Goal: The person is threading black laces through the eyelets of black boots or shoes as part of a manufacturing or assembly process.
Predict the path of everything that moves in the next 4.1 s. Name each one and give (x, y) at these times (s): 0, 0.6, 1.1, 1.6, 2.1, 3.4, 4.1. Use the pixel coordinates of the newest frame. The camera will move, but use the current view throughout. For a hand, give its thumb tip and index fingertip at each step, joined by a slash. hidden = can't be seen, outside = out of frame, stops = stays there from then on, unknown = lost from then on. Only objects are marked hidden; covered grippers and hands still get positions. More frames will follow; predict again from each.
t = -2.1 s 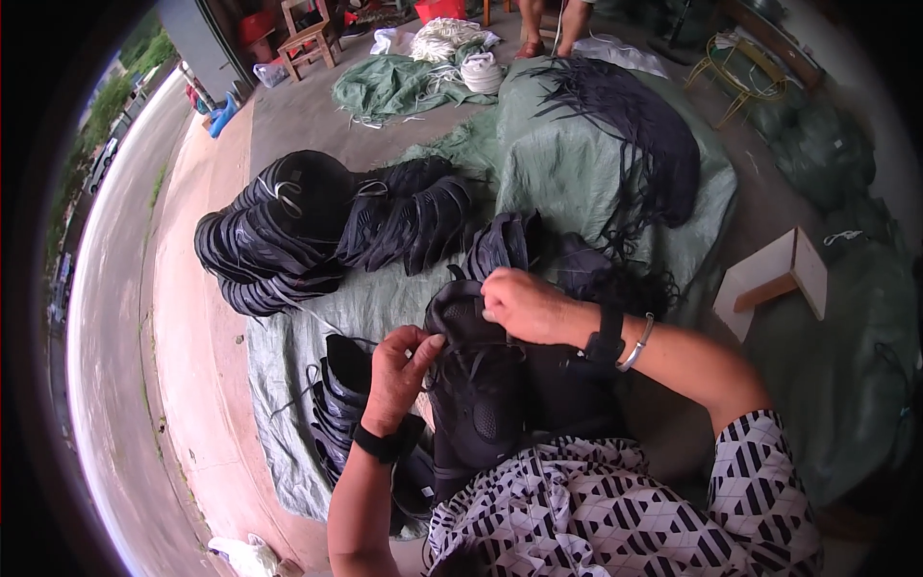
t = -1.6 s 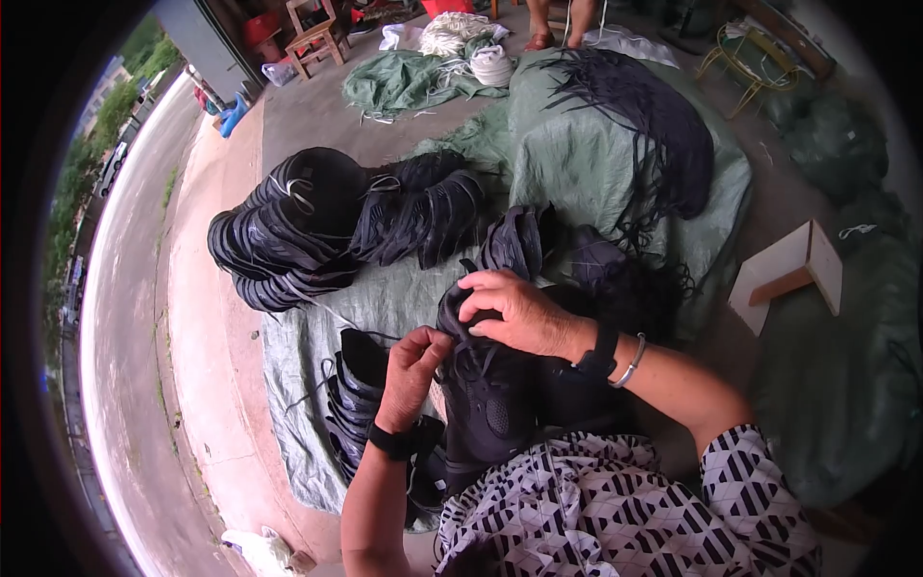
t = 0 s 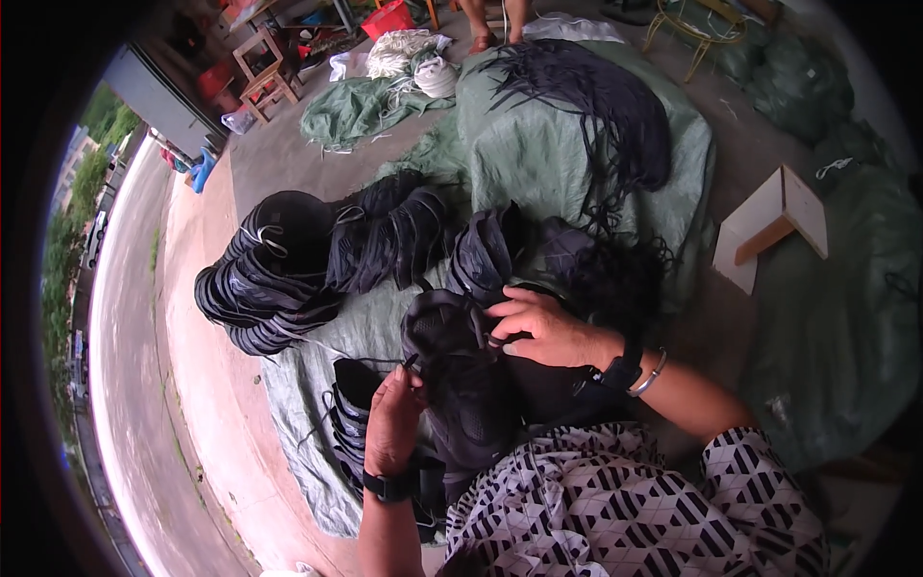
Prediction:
black shoe upper: (461, 375) (461, 373) (460, 377) (457, 376) (424, 390) (340, 434) (435, 452)
black shoelace: (459, 358) (461, 358) (453, 365) (448, 374) (477, 316) (347, 392) hidden
left hand: (395, 370)/(415, 377) (394, 371)/(422, 376) (397, 370)/(422, 383) (368, 351)/(380, 340) (358, 348)/(377, 335) (399, 466)/(383, 459) (474, 484)/(466, 471)
right hand: (504, 345)/(498, 339) (497, 344)/(505, 336) (496, 344)/(507, 340) (489, 356)/(499, 347) (491, 316)/(480, 320) (435, 408)/(387, 399) (532, 306)/(528, 279)

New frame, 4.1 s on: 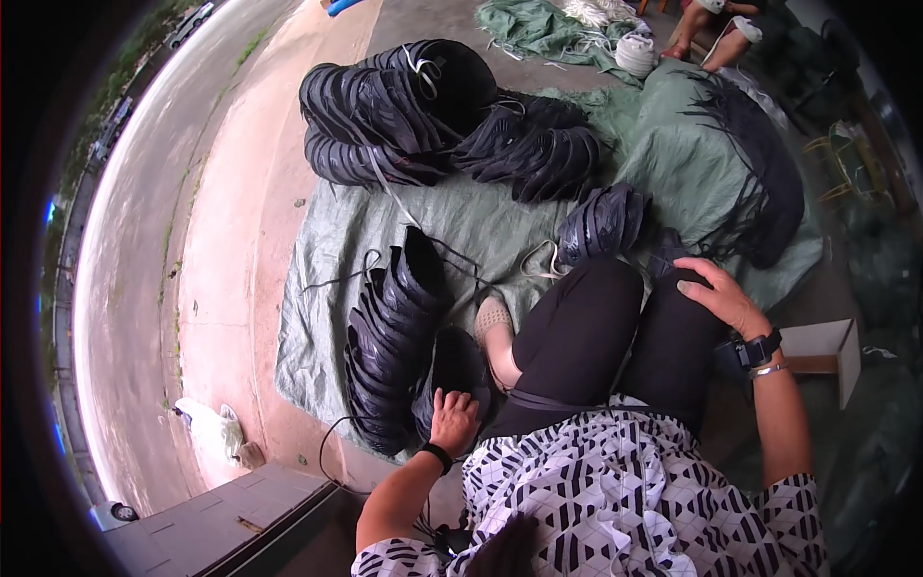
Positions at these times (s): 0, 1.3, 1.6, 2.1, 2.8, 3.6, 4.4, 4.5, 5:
black shoe upper: (675, 267) (675, 267) (675, 267) (663, 282) (677, 277) (689, 244) (667, 243) (658, 239) (671, 248)
black shoe upper: hidden (631, 210) (658, 211) (662, 235) (662, 235) hidden hidden hidden hidden
left hand: (475, 423)/(473, 407) (544, 314)/(500, 266) (543, 309)/(504, 262) (545, 308)/(508, 261) (551, 309)/(508, 263) (544, 313)/(504, 264) (563, 303)/(521, 257) (563, 307)/(522, 260) (569, 320)/(543, 269)
right hand: (680, 289)/(677, 266) (597, 225)/(594, 239) (615, 237)/(619, 245) (666, 313)/(673, 317) (694, 294)/(699, 301) (669, 259)/(680, 250) (635, 258)/(639, 262) (624, 260)/(627, 263) (640, 271)/(650, 275)

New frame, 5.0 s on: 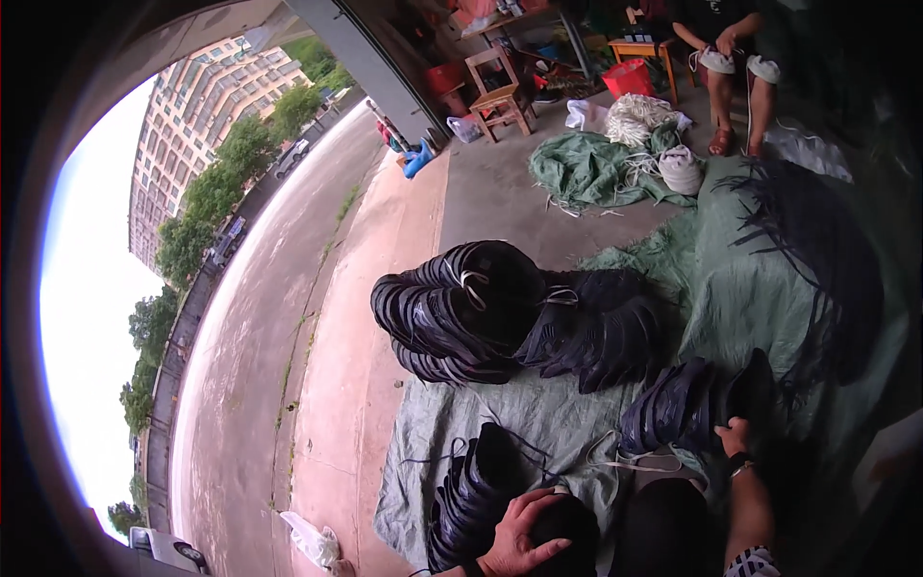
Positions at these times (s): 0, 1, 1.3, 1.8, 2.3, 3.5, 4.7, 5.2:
black shoe upper: (750, 397) outside outside outside (570, 564) (599, 532) (750, 514) (785, 509)
black shoe upper: hidden hidden hidden hidden hidden outside (596, 537) (594, 548)
left hand: (570, 543)/(558, 497) outside outside outside/(528, 555) (520, 563)/(533, 554) (541, 566)/(533, 528) (559, 519)/(561, 506) (579, 549)/(562, 538)
right hand: (717, 429)/(728, 431) outside outside (718, 490)/(705, 483) (633, 489)/(629, 461) (646, 464)/(630, 463) (678, 480)/(682, 454) (741, 446)/(731, 452)

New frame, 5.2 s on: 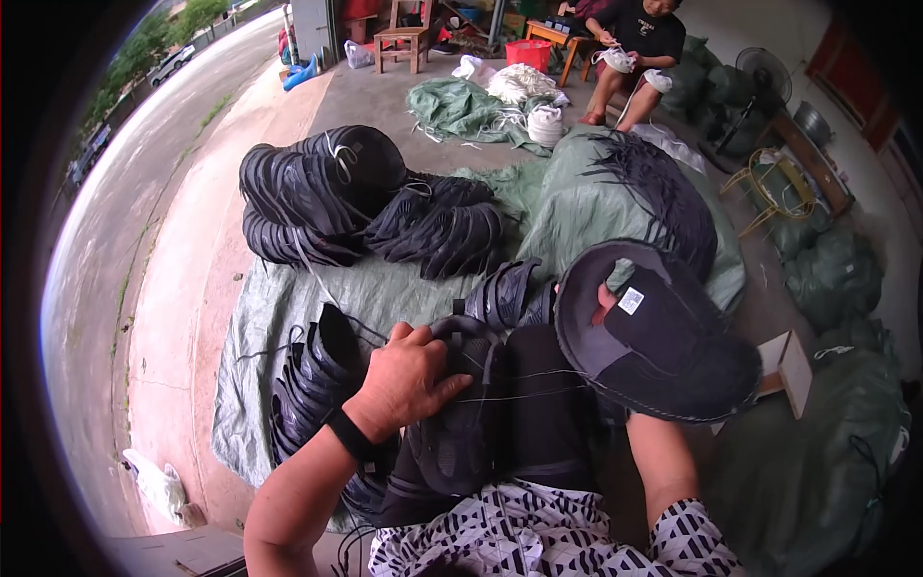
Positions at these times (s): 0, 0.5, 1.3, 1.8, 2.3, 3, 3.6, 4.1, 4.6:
black shoe upper: (652, 332) (536, 167) (560, 371) (446, 374) (454, 394) (458, 396) (455, 388) (461, 376) (457, 389)
black shoe upper: (459, 407) (458, 404) (452, 400) (449, 471) hidden hidden hidden hidden hidden
left hand: (453, 377)/(432, 368) (431, 349)/(436, 381) (384, 426)/(385, 426) (413, 382)/(416, 352) (459, 387)/(424, 316) (465, 384)/(434, 316) (464, 433)/(453, 372) (481, 450)/(481, 403) (408, 520)/(412, 510)
right hand: (595, 275)/(584, 288) (516, 204)/(501, 197) (574, 315)/(563, 307) (491, 291)/(493, 285) (470, 312)/(460, 291) (485, 325)/(481, 293) (441, 334)/(460, 288) (445, 321)/(468, 284) (542, 498)/(540, 497)

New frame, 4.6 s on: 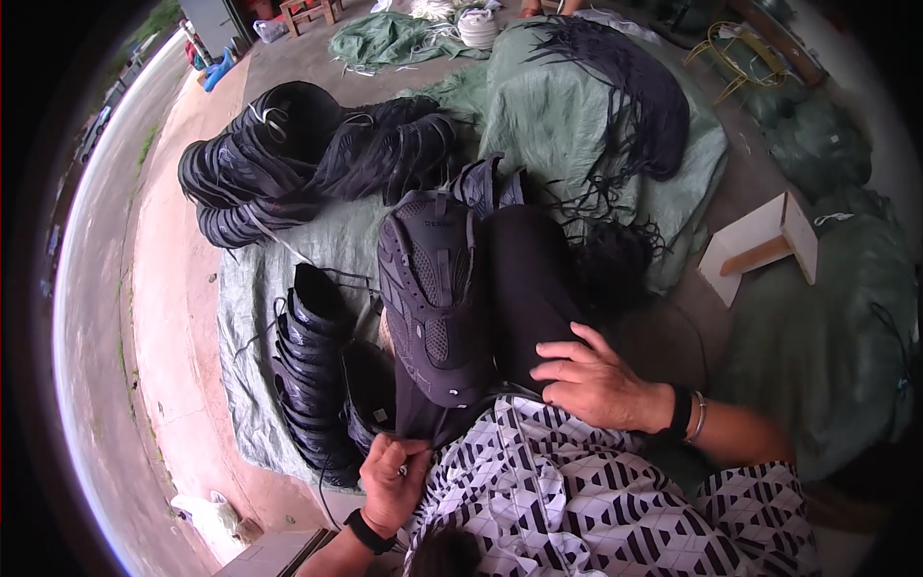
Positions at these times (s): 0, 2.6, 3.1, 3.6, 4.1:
black shoelace: (508, 433) (502, 378) (509, 392) (492, 387) (501, 387)
left hand: (426, 460)/(426, 447) (486, 367)/(489, 355) (455, 331)/(450, 325) (428, 305)/(399, 310) (435, 304)/(405, 305)
right hand: (559, 401)/(557, 400) (428, 244)/(428, 241) (415, 243)/(412, 239) (475, 260)/(470, 264) (471, 297)/(477, 294)

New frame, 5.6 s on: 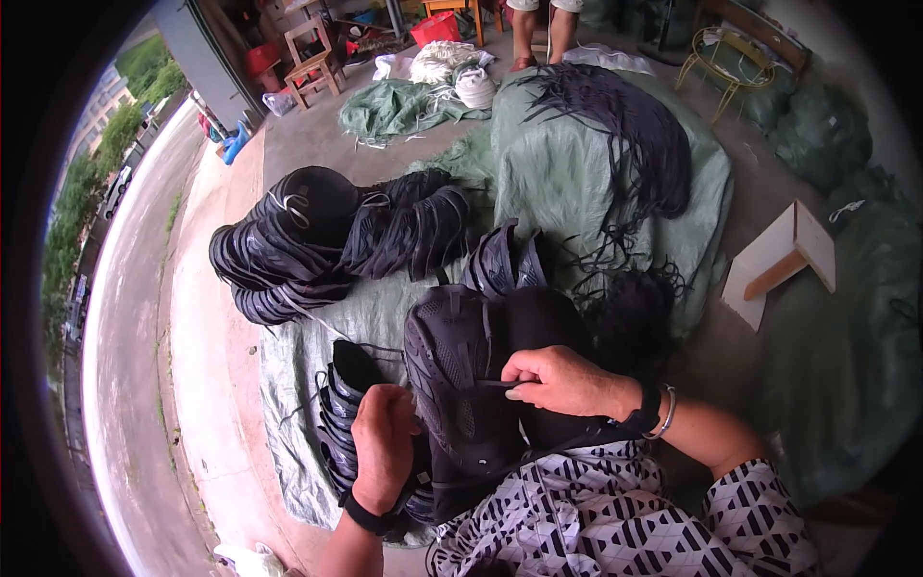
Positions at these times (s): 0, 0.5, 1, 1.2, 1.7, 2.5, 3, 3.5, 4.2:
black shoelace: (487, 385) (488, 386) (483, 384) (469, 385) (474, 382) (457, 391) (491, 387) (494, 395) (498, 380)
left hand: (411, 397)/(410, 396) (455, 402)/(457, 397) (430, 400)/(449, 422) (408, 397)/(433, 417) (149, 471)/(150, 463) (226, 453)/(230, 463) (479, 355)/(480, 360) (483, 382)/(475, 381) (485, 380)/(480, 371)
right hand: (509, 393)/(508, 383) (502, 396)/(503, 385) (526, 396)/(529, 385) (529, 407)/(537, 404) (833, 215)/(820, 189) (735, 262)/(738, 243) (513, 383)/(518, 380) (503, 389)/(508, 389) (499, 389)/(508, 387)

